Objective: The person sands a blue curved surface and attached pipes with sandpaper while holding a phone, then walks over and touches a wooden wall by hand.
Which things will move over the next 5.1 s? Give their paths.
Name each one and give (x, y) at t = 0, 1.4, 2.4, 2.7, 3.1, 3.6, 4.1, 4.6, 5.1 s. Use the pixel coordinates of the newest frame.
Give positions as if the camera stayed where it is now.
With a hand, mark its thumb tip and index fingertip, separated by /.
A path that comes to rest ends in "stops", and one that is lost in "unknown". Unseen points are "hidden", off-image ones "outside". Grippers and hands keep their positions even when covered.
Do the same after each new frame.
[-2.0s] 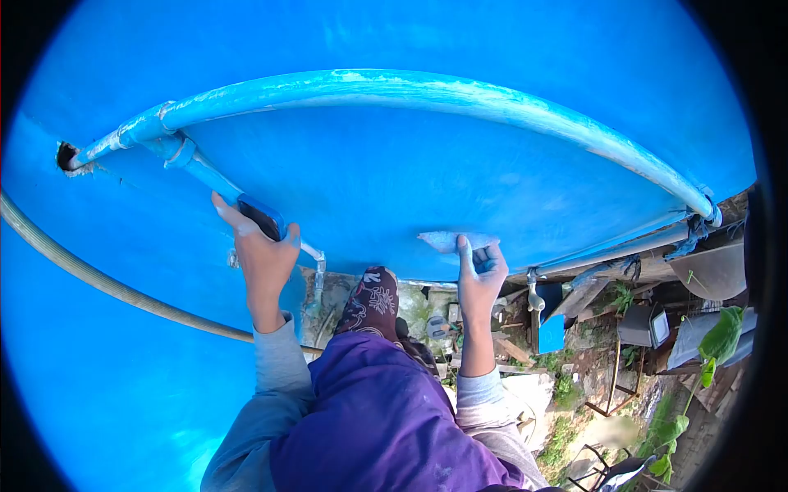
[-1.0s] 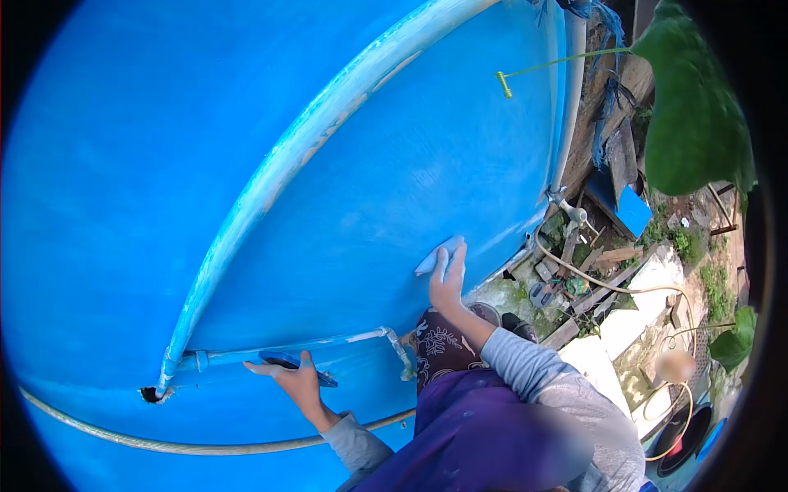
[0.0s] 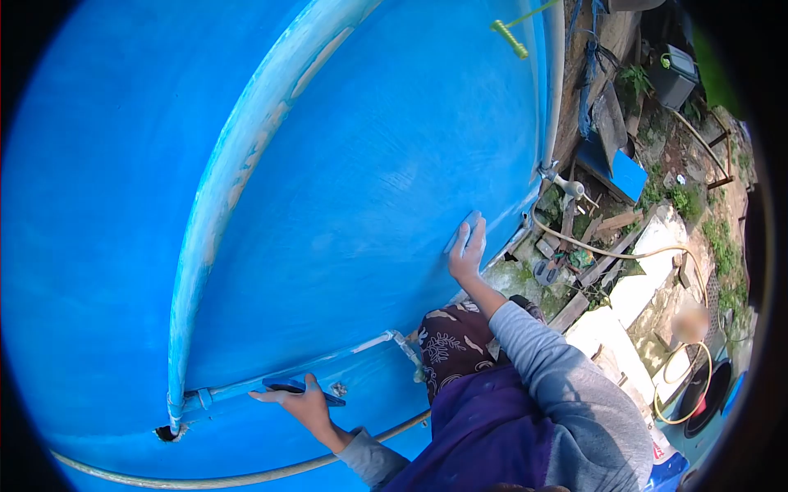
folded gray sandpaper: (461, 232) (463, 204) (534, 165) (527, 190) (537, 181) (535, 165) (528, 152) (527, 175) (527, 176)
right hand: (466, 224)/(472, 217) (477, 191)/(481, 184) (527, 160)/(530, 156) (534, 184)/(535, 181) (533, 171)/(532, 171) (539, 152)/(540, 152) (537, 133)/(534, 134) (525, 166)/(528, 163) (524, 168)/(532, 163)

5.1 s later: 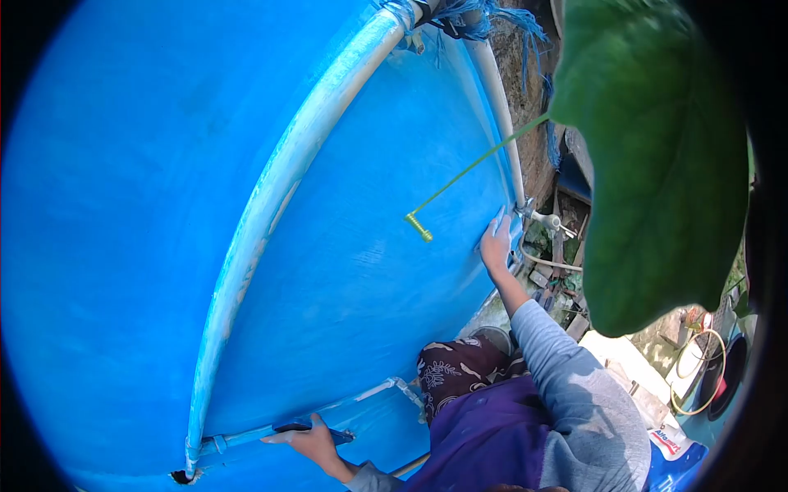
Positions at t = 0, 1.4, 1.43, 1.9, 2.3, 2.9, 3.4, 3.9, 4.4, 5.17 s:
folded gray sandpaper: (497, 223) (386, 168) (379, 187) (296, 287) (292, 288) (365, 153) (326, 220) (327, 228) (284, 264) (337, 375)
right hand: (493, 216)/(501, 209) (392, 204)/(385, 200) (389, 214)/(380, 211) (329, 278)/(312, 288) (326, 264)/(310, 272) (354, 219)/(348, 216) (327, 260)/(317, 259) (336, 264)/(329, 267) (314, 293)/(302, 297) (349, 371)/(346, 375)

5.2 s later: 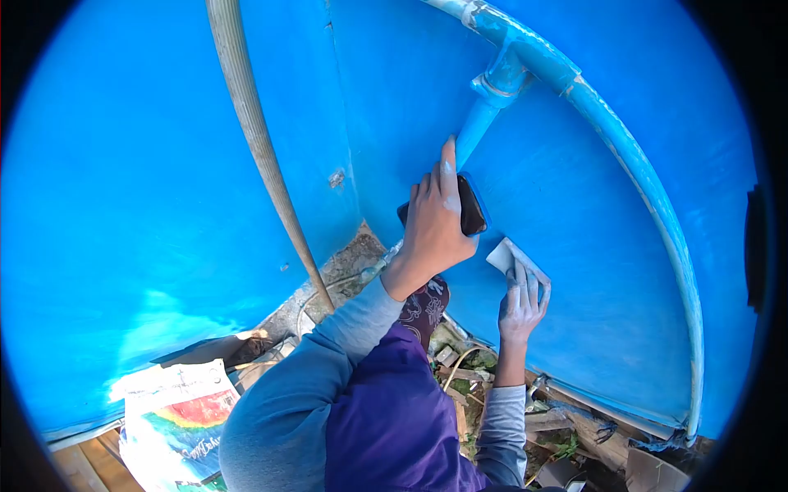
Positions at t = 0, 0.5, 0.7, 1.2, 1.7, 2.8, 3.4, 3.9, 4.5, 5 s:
black phone in blue case: (463, 207) (461, 207) (466, 208) (463, 209) (461, 205) (445, 209) (450, 226) (457, 214) stops
folded gray sandpaper: (512, 260) (541, 251) (612, 247) (549, 245) (519, 255) (508, 403) (585, 420) (658, 440) (694, 436) (689, 404)
left hand: (472, 225)/(445, 140) (470, 224)/(444, 142) (476, 228)/(446, 143) (472, 227)/(445, 144) (469, 225)/(445, 143) (460, 230)/(450, 156) (468, 250)/(442, 166) (471, 234)/(450, 174) (470, 236)/(444, 169) (473, 238)/(439, 165)
right hand: (517, 277)/(516, 275) (553, 268)/(551, 265) (589, 262)/(588, 258) (553, 269)/(548, 264) (525, 273)/(524, 279) (509, 400)/(503, 407) (575, 415)/(581, 423) (646, 440)/(656, 445) (687, 427)/(702, 418) (684, 418)/(702, 408)

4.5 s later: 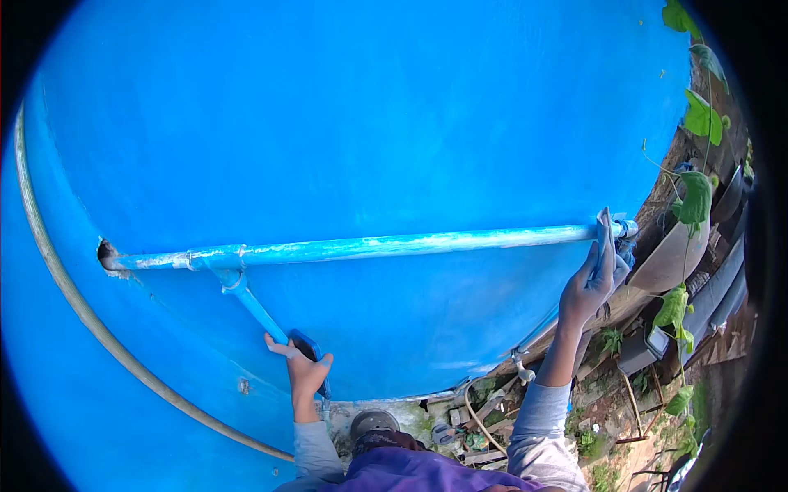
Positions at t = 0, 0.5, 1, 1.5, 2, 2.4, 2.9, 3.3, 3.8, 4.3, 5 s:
folded gray sandpaper: (605, 240) (557, 248) (622, 235) (608, 235) (605, 233) (591, 238) (627, 231) (621, 233) (588, 236) (617, 229) (618, 231)
left hand: (326, 352)/(276, 330) (328, 351)/(269, 332) (327, 352)/(269, 334) (329, 350)/(267, 333) (329, 349)/(268, 333) (326, 351)/(266, 333) (327, 354)/(267, 333) (330, 352)/(282, 328) (329, 353)/(295, 329) (333, 351)/(290, 331) (322, 352)/(274, 334)
right hand: (588, 249)/(590, 227) (570, 256)/(571, 232) (614, 240)/(617, 230) (614, 241)/(617, 230) (605, 242)/(608, 232) (600, 245)/(603, 231) (621, 242)/(626, 229) (616, 244)/(623, 227) (593, 251)/(596, 227) (609, 245)/(614, 228) (612, 241)/(617, 231)

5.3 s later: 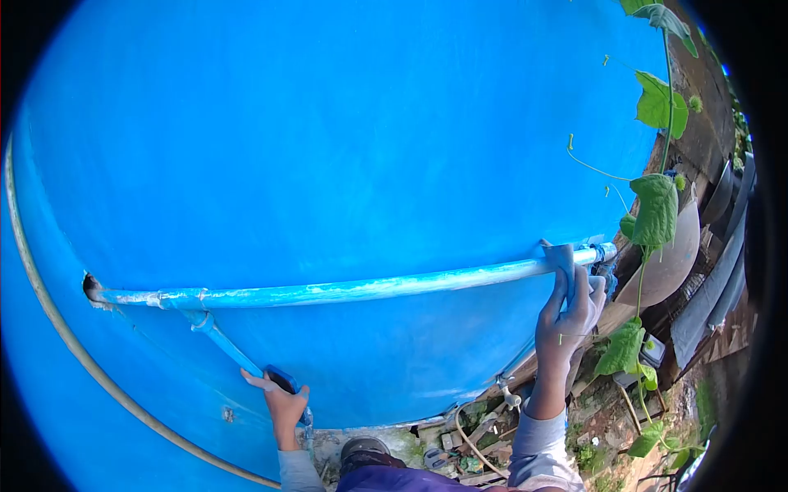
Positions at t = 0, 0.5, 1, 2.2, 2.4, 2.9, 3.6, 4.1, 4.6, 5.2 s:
folded gray sandpaper: (560, 262) (580, 255) (547, 268) (588, 259) (520, 275) (567, 263) (541, 270) (587, 264) (580, 265) (427, 297)
left hand: (304, 382)/(250, 366) (303, 385)/(241, 367) (303, 383)/(243, 367) (300, 385)/(241, 368) (302, 382)/(243, 367) (304, 385)/(241, 366) (302, 386)/(245, 363) (308, 389)/(276, 366) (305, 387)/(277, 367) (305, 387)/(249, 366)
right hand: (569, 272)/(572, 264) (576, 269)/(580, 260) (554, 276)/(563, 268) (576, 270)/(582, 263) (533, 284)/(535, 280) (569, 274)/(574, 268) (551, 288)/(551, 268) (575, 278)/(580, 263) (559, 276)/(567, 267) (447, 311)/(442, 299)

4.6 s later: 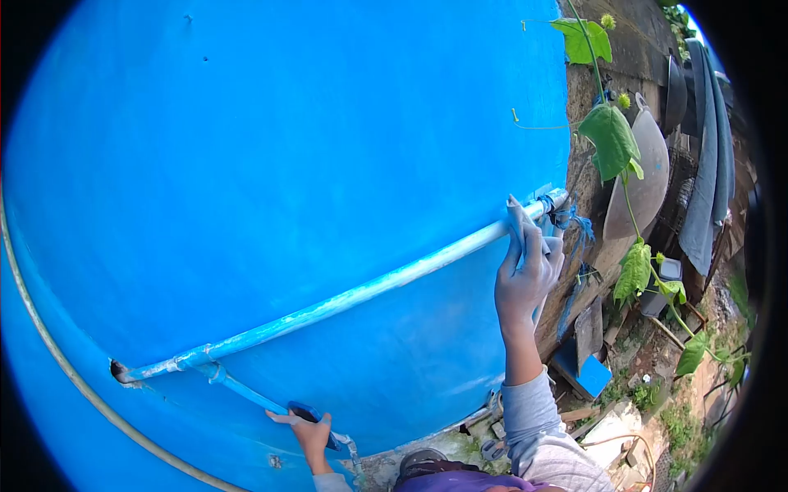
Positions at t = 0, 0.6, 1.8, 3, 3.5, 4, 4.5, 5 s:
folded gray sandpaper: (520, 221) (380, 299) (463, 245) (507, 221) (534, 208) (503, 227) (485, 239) (518, 219)
left hand: (326, 412)/(296, 401) (327, 412)/(272, 407) (326, 411)/(267, 408) stops
right hand: (504, 239)/(506, 229) (404, 306)/(391, 296) (474, 251)/(476, 243) (510, 236)/(521, 219) (526, 219)/(540, 204) (504, 242)/(512, 224) (490, 247)/(500, 227) (518, 229)/(527, 215)

